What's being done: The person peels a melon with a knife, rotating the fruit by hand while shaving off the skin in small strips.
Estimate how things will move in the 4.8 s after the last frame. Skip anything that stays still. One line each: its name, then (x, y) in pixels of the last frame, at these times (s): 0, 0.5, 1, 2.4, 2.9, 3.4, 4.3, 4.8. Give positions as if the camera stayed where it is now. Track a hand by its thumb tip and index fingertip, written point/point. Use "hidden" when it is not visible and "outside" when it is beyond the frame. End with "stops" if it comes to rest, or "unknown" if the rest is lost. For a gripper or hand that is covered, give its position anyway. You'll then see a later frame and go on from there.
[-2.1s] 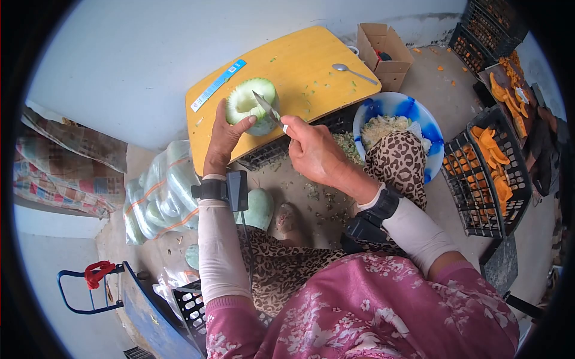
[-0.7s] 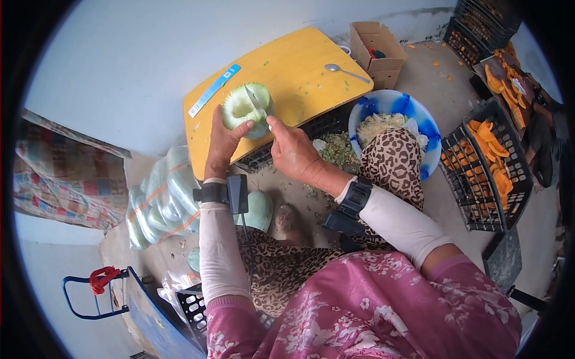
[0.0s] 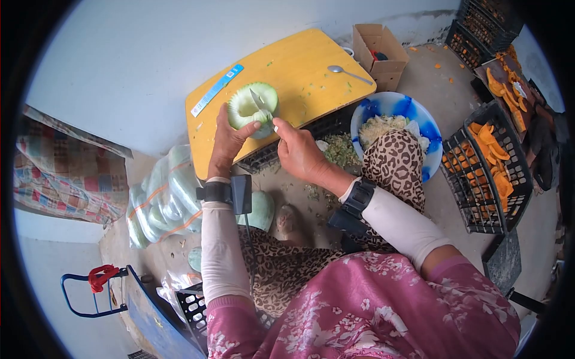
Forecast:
paring knife: (267, 113) (292, 112) (281, 121) (274, 126) (286, 130) (268, 114) (269, 108) (274, 120)
left hand: (260, 121)/(242, 106) (258, 119)/(230, 102) (266, 119)/(241, 100) (267, 121)/(241, 104) (252, 116)/(237, 110) (252, 117)/(235, 108) (264, 119)/(241, 105) (265, 119)/(240, 106)
right hand: (283, 141)/(276, 120) (308, 143)/(302, 119) (303, 150)/(295, 128) (293, 163)/(289, 142) (309, 156)/(300, 135) (287, 136)/(277, 117) (287, 135)/(281, 115) (290, 149)/(283, 128)

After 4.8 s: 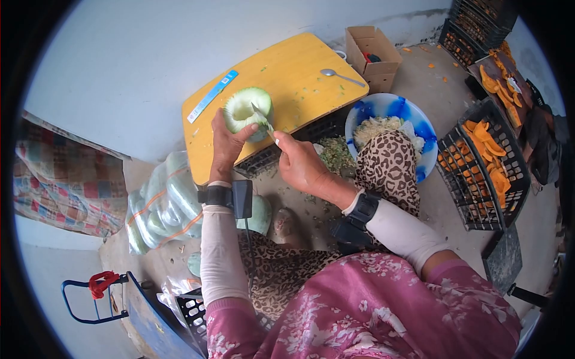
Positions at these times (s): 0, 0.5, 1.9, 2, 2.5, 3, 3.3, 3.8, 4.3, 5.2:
paring knife: (267, 125) (289, 113) (272, 125) (274, 124) (272, 128) (275, 129) (271, 127) (266, 124) (261, 118) (269, 124)
right hand: (283, 152)/(276, 132) (299, 139)/(297, 117) (292, 152)/(286, 130) (294, 152)/(288, 130) (294, 154)/(287, 136) (295, 159)/(289, 135) (293, 165)/(287, 138) (285, 157)/(283, 142) (280, 145)/(276, 135) (290, 151)/(288, 143)

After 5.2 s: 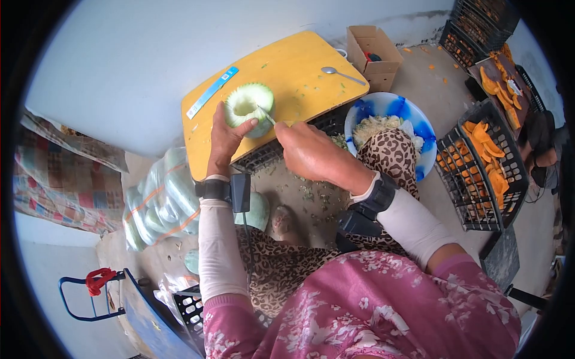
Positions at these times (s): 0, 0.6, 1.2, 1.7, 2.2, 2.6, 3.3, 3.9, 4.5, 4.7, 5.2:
paring knife: (270, 119) (275, 123) (272, 117) (269, 115) (260, 103) (268, 112) (268, 110) (283, 115) (279, 119) (279, 120) (273, 114)
right hand: (290, 147)/(289, 139) (296, 145)/(288, 125) (292, 143)/(286, 121) (288, 145)/(283, 120) (278, 134)/(276, 116) (285, 148)/(281, 123) (288, 133)/(281, 119) (298, 135)/(294, 119) (300, 142)/(292, 123) (302, 147)/(293, 128) (288, 133)/(285, 114)

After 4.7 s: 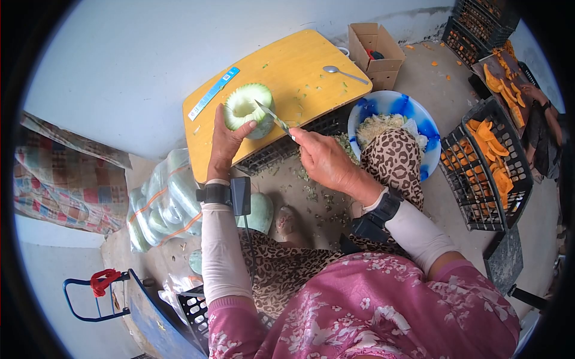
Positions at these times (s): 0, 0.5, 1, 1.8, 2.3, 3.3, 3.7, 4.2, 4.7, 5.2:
right hand: (303, 149)/(295, 130) (289, 135)/(286, 116) (300, 132)/(296, 115) (306, 149)/(298, 129) (304, 151)/(297, 133) (303, 148)/(296, 128) (302, 146)/(295, 124) (301, 152)/(291, 126) (303, 140)/(295, 123) (297, 140)/(286, 118)

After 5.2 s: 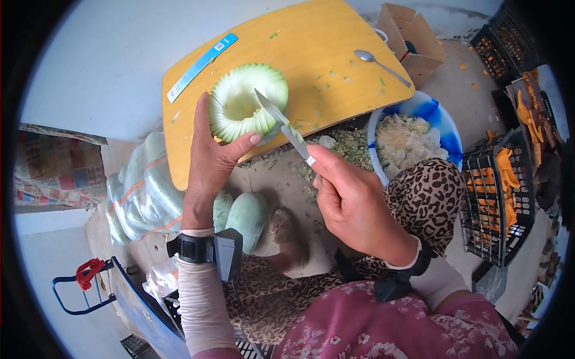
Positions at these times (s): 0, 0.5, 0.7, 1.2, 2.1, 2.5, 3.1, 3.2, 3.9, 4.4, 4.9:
paring knife: (291, 133) (290, 138) (300, 150) (320, 107) (296, 145) (296, 150) (269, 113) (267, 113) (305, 178) (291, 145) (284, 138)
right hand: (325, 179)/(313, 145) (321, 183)/(310, 150) (332, 194)/(324, 162) (338, 155)/(339, 118) (326, 200)/(319, 159) (320, 210)/(319, 165) (298, 177)/(294, 138) (299, 178)/(294, 141) (333, 227)/(327, 190) (324, 195)/(315, 161) (314, 184)/(305, 149)

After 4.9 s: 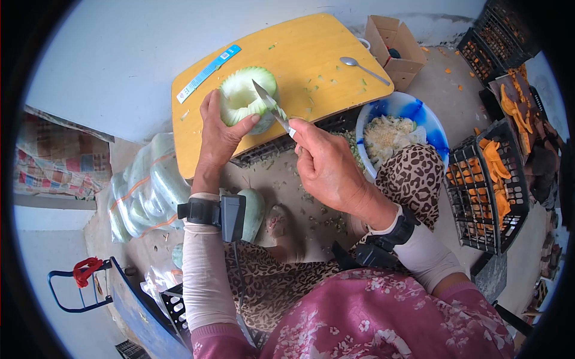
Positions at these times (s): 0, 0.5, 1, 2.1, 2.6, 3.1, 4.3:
paring knife: (279, 114) (282, 116) (270, 98) (295, 114) (289, 120) stops
right hand: (303, 151)/(296, 122) (306, 158)/(300, 125) (292, 140)/(289, 116) (318, 145)/(307, 124) (309, 154)/(303, 129) stops

